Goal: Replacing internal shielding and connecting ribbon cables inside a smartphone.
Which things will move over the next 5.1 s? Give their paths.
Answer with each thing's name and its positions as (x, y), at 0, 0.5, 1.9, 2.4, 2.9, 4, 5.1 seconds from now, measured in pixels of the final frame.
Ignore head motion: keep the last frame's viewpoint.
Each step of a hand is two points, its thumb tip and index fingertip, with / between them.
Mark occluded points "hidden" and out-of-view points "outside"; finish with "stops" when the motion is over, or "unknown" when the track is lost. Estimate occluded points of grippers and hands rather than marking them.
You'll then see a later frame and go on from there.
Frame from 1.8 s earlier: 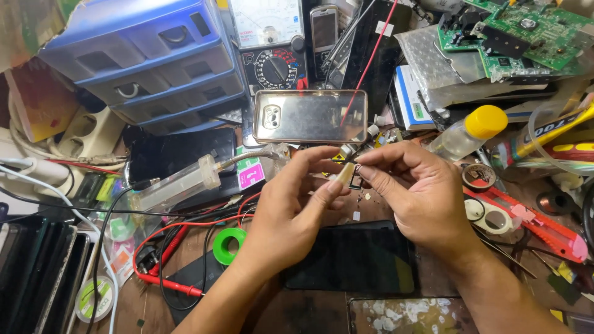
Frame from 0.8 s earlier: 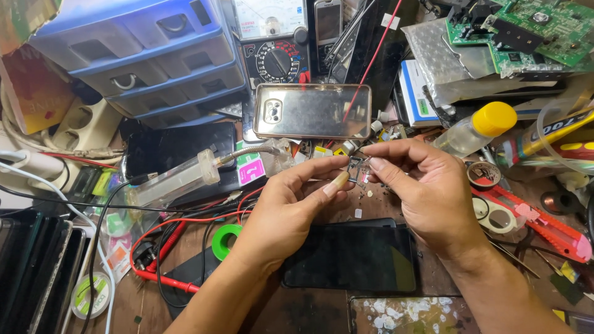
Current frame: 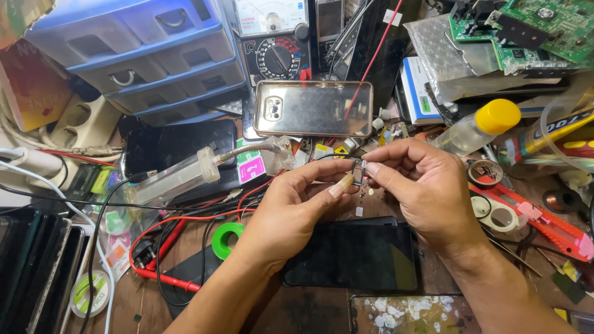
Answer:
black smartphone: (349, 255) (349, 255) (349, 255) (349, 255) (349, 255) (349, 255) (364, 251)
small SIM card tray: (359, 173) (358, 175) (359, 176) (359, 173) (351, 186) (346, 181) (369, 154)
left hand: (346, 186)/(356, 167) (348, 188)/(357, 170) (352, 190)/(360, 170) (350, 189)/(358, 171) (347, 175)/(340, 193) (341, 172)/(330, 189) (373, 311)/(376, 224)
right hand: (369, 167)/(367, 159) (362, 169)/(360, 165) (362, 168)/(365, 158) (363, 166)/(367, 168) (353, 187)/(356, 183) (349, 179)/(353, 169) (371, 147)/(375, 146)

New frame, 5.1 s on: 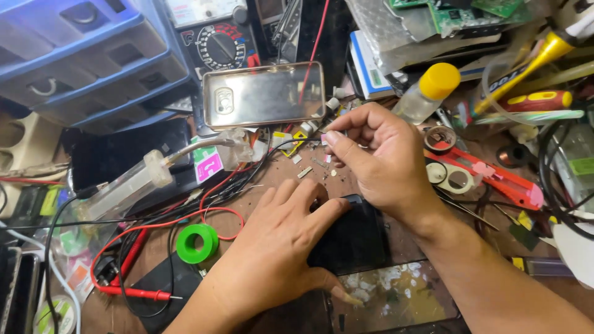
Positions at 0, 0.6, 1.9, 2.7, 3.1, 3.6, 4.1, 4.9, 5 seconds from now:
black smartphone: (332, 239) (328, 238) (317, 214) (279, 183) (273, 160) (268, 156) (249, 152) stops
small SIM card tray: (326, 141) (320, 144) (330, 139) (329, 147) (325, 163) (320, 170) (319, 167) (318, 166) (316, 162)
left hand: (348, 296)/(341, 210) (350, 300)/(331, 208) (346, 257)/(321, 178) (257, 159)/(269, 146) (272, 150)/(259, 111) (277, 150)/(245, 115) (271, 146)/(222, 109) (273, 147)/(204, 109) (269, 146)/(205, 112)
right hand: (327, 134)/(331, 132) (323, 138)/(325, 137) (333, 134)/(335, 128) (335, 148)/(336, 140) (334, 165)/(336, 158) (324, 179)/(326, 171) (318, 177)/(319, 156) (318, 173)/(325, 167) (317, 171)/(325, 164)

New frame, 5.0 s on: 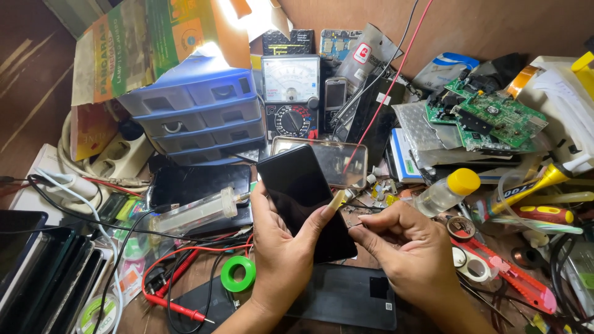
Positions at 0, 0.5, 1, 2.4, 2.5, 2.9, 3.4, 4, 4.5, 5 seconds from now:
black smartphone: (307, 204) (302, 204) (304, 206) (296, 201) (296, 202) (298, 202) (292, 200) (295, 204) (294, 207) (302, 206)
small SIM card tray: (355, 225) (352, 224) (352, 226) (351, 224) (350, 225) (350, 225) (341, 219) (339, 225) hidden hidden
left hand: (328, 204)/(281, 168) (325, 204)/(278, 169) (325, 204)/(281, 174) (315, 206)/(268, 173) (318, 207)/(272, 175) (319, 206)/(274, 172) (306, 200)/(267, 171) (298, 202)/(270, 181) (309, 204)/(274, 176) (314, 207)/(276, 178)
right hand: (354, 233)/(362, 228) (353, 233)/(358, 225) (354, 232)/(361, 227) (353, 230)/(361, 223) (353, 232)/(361, 224) (352, 233)/(358, 224) (338, 245)/(346, 223) (333, 253)/(351, 229) (332, 252)/(340, 249) (333, 250)/(343, 217)

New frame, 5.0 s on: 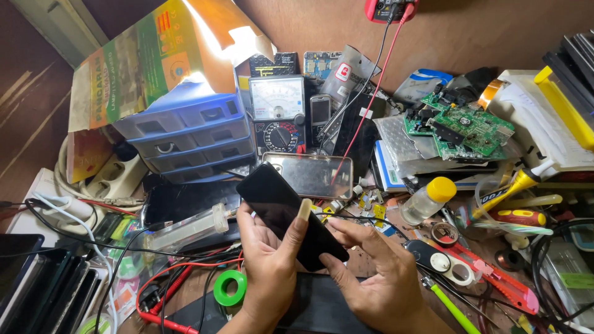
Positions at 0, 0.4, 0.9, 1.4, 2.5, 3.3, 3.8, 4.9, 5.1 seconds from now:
black smartphone: (292, 217) (317, 209) (360, 222) (352, 240) (337, 226) stops
left hand: (303, 218)/(267, 191) (295, 219)/(279, 190) (346, 246)/(300, 192) (357, 264)/(341, 203) (352, 258)/(326, 199) (355, 251)/(317, 192) (355, 252)/(316, 193) stops
right hand: (323, 259)/(331, 226) (356, 235)/(358, 217) (404, 213)/(411, 203) (381, 211)/(382, 201) (371, 226)/(364, 194) (376, 222)/(363, 191) (376, 222)/(362, 192) (376, 221)/(363, 192) (367, 226)/(360, 191)

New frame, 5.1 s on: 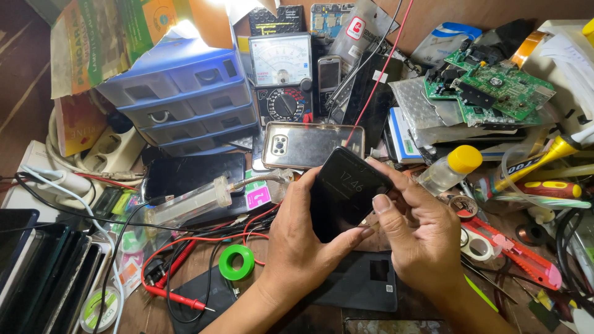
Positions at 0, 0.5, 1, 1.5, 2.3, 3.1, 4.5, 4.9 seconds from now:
black smartphone: (344, 199) (354, 203) (353, 203) (350, 202) (351, 202) (350, 202) (322, 216) (342, 220)
left hand: (364, 228)/(321, 169) (355, 226)/(330, 176) (352, 227)/(330, 175) (369, 233)/(330, 174) (374, 235)/(332, 174) (371, 234)/(332, 174) (326, 226)/(358, 184) (336, 247)/(349, 177)
right hand: (377, 200)/(371, 163) (350, 223)/(381, 174) (347, 226)/(378, 175) (346, 230)/(374, 171) (343, 229)/(373, 173) (344, 229)/(373, 171) (407, 186)/(379, 164) (416, 179)/(367, 177)

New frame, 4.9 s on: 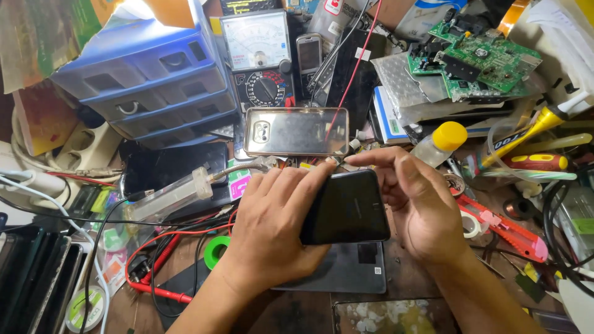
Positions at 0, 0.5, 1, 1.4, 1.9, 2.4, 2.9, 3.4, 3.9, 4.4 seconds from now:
black smartphone: (327, 208) (317, 175) (320, 132) (278, 156) (288, 164) (285, 167) (284, 181) (292, 185) (301, 184) (302, 181)
metal SIM ejector pin: hidden hidden hidden hidden hidden hidden hidden hidden (470, 169) (429, 194)
left hand: (323, 236)/(332, 163) (287, 202)/(301, 134) (310, 200)/(245, 139) (304, 185)/(272, 142) (313, 179)/(283, 147) (310, 171)/(278, 142) (310, 185)/(282, 173) (325, 189)/(293, 168) (325, 188)/(300, 154) (313, 182)/(298, 150)
right hand: (400, 162)/(352, 162) (374, 161)/(357, 158) (398, 159)/(384, 148) (353, 183)/(342, 171) (380, 196)/(370, 178) (399, 219)/(397, 213) (405, 209)/(403, 198) (399, 202)/(404, 197) (477, 176)/(484, 174) (429, 177)/(438, 180)

